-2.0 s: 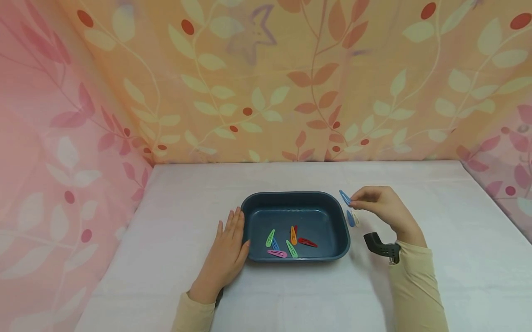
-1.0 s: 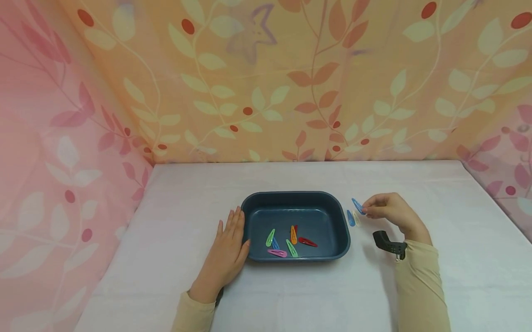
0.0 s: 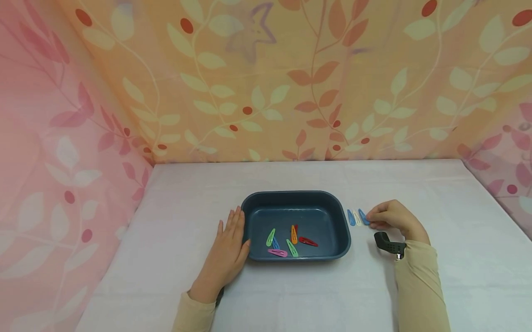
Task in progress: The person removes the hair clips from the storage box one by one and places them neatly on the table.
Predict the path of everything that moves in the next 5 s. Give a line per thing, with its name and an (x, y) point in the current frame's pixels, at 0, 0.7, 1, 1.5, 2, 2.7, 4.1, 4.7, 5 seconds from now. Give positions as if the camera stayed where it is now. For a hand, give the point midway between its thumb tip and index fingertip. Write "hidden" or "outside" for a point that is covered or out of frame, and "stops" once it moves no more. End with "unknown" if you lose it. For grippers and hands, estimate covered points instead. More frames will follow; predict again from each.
right hand: (367, 221) (368, 223) (368, 223) (370, 223) (368, 216) (355, 206) (294, 231) (282, 252) (280, 254)

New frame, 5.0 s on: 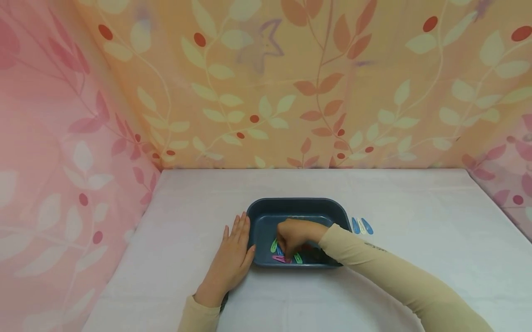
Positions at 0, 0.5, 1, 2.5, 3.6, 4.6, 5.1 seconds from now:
pink hair clip: (281, 259) (282, 254) (286, 249) (308, 225) (323, 219) (341, 213) (349, 211)
right hand: (285, 259) (286, 256) (291, 252) (312, 230) (326, 226) (344, 220) (354, 218)

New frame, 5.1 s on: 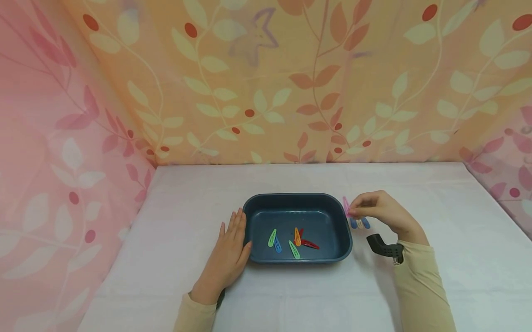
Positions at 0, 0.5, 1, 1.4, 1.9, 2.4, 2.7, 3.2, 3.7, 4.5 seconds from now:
pink hair clip: (347, 207) (357, 208) (367, 213) (371, 216) (372, 219) stops
right hand: (351, 214) (363, 215) (373, 219) (375, 221) (375, 223) (376, 224) (378, 222) (374, 216) (364, 212) (333, 224)

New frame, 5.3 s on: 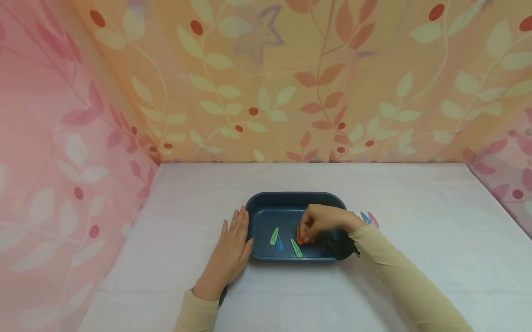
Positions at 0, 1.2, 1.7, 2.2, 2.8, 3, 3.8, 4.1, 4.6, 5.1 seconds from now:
green hair clip: (296, 248) (297, 247) (298, 245) (294, 237) (301, 226) (305, 224) (325, 211) (332, 209) (344, 207) (357, 206)
right hand: (304, 242) (296, 247) (296, 246) (293, 237) (297, 225) (302, 222) (326, 212) (333, 209) (344, 207) (358, 205)

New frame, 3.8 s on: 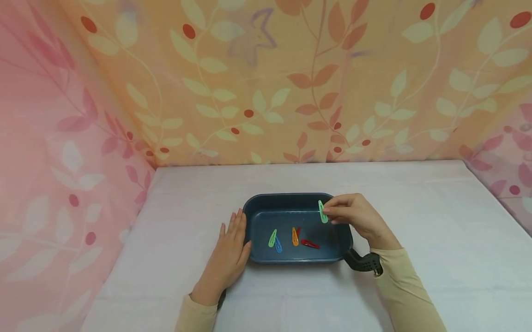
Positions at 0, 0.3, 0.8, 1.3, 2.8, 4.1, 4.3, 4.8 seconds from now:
green hair clip: (322, 211) (329, 209) (341, 207) (354, 206) (377, 212) (378, 218) stops
right hand: (323, 212) (329, 209) (341, 207) (355, 204) (378, 213) (381, 218) (382, 217) (379, 210)

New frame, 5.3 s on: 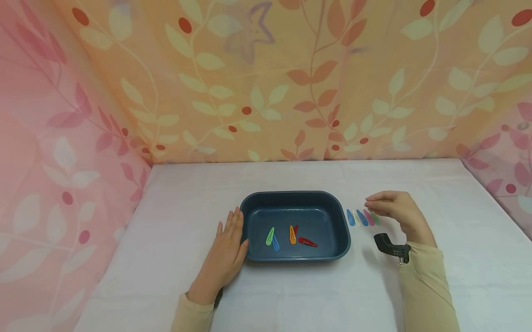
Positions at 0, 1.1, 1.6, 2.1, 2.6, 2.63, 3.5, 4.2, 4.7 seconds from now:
right hand: (368, 203) (326, 212) (307, 221) (301, 231) (295, 233) (294, 233) (289, 236) (291, 233) (293, 230)

